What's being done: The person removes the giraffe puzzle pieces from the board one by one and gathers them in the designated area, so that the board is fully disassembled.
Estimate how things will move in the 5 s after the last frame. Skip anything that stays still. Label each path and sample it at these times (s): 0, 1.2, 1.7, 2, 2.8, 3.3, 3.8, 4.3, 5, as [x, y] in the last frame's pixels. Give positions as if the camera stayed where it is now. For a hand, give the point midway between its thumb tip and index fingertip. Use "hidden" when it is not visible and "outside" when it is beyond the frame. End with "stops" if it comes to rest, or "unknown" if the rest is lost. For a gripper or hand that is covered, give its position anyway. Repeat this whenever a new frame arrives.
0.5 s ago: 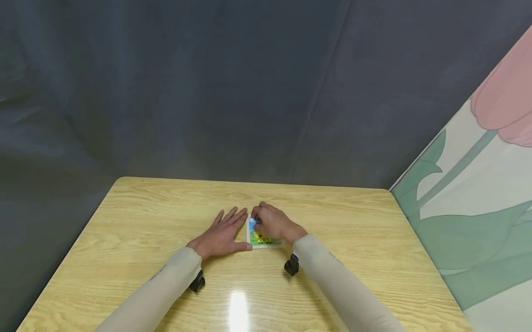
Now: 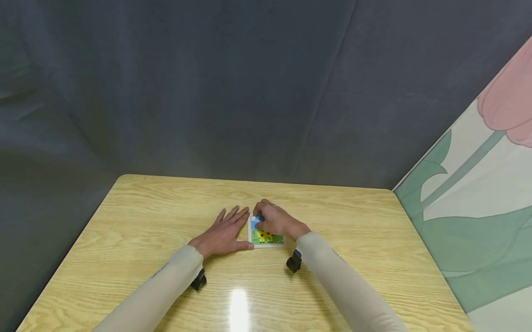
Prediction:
blue puzzle piece with white cloud: [257, 221] [264, 218] [284, 215] [290, 214] [293, 213] [292, 211] [293, 213] hidden hidden
right hand: [260, 221] [270, 213] [291, 211] [297, 210] [299, 209] [297, 208] [296, 207] [284, 216] [275, 219]

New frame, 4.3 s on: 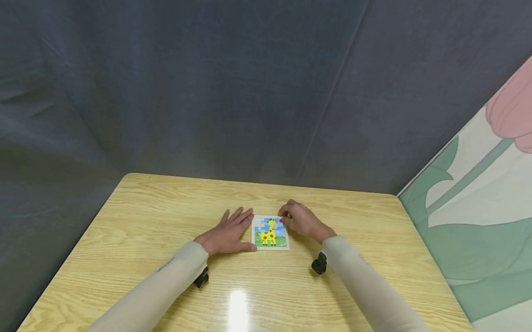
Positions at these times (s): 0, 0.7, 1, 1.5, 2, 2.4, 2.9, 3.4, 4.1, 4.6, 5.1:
right hand: [287, 218] [278, 222] [275, 224] [272, 225] [270, 225] [269, 226] [270, 228] [269, 226] [269, 226] stops

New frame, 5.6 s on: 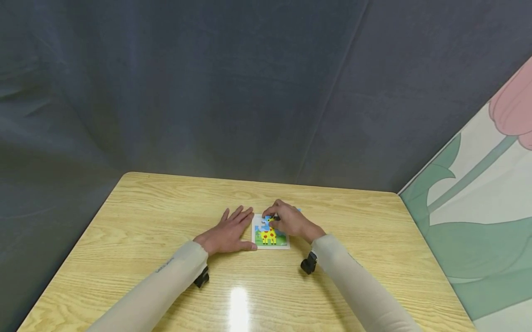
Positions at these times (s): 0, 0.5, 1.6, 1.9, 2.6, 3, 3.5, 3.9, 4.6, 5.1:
giraffe head puzzle piece: [271, 219] [271, 219] [279, 215] [292, 213] [307, 212] [310, 215] stops
right hand: [271, 221] [273, 219] [286, 212] [298, 210] [316, 211] [317, 213] [315, 211] [315, 211] [292, 219] [284, 223]

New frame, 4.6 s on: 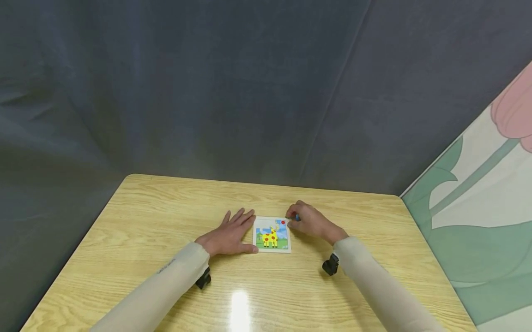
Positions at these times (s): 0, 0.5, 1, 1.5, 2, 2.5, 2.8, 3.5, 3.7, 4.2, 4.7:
blue puzzle piece with red sun: [283, 224] [283, 224] [281, 224] [280, 223] [281, 223] [282, 223] [288, 223] [309, 219] [316, 217] [325, 217] [326, 221]
right hand: [293, 222] [286, 225] [284, 226] [284, 225] [284, 223] [287, 221] [292, 220] [314, 215] [321, 213] [330, 213] [331, 217]

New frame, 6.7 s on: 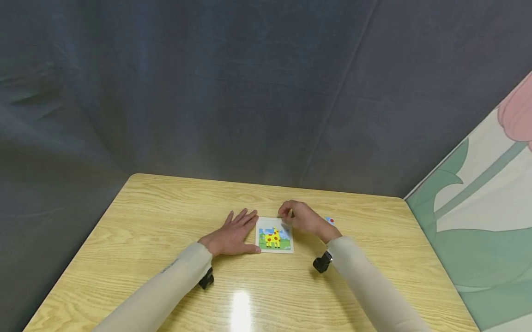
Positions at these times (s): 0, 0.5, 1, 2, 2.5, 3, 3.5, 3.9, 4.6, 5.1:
blue and green puzzle piece: [263, 233] [263, 233] [263, 233] [263, 233] [263, 234] [264, 233] [263, 232] [267, 227] [282, 222] [304, 220]
right hand: [287, 218] [272, 231] [271, 236] [269, 236] [269, 236] [269, 236] [269, 233] [269, 226] [286, 222] [310, 219]

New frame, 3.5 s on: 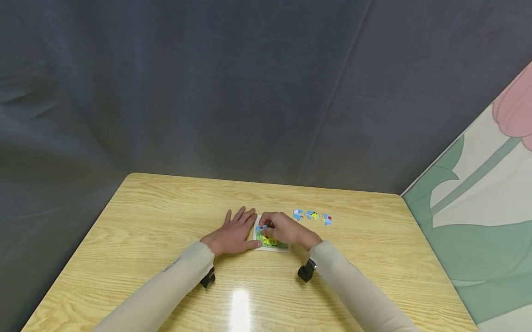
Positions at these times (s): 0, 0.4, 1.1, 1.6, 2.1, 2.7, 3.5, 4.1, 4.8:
blue and green puzzle piece: [262, 230] [265, 224] [281, 220] [302, 218] [304, 224] [301, 227] [299, 226] hidden hidden
right hand: [267, 230] [268, 224] [284, 219] [308, 216] [311, 223] [307, 226] [304, 225] [278, 233] [276, 233]

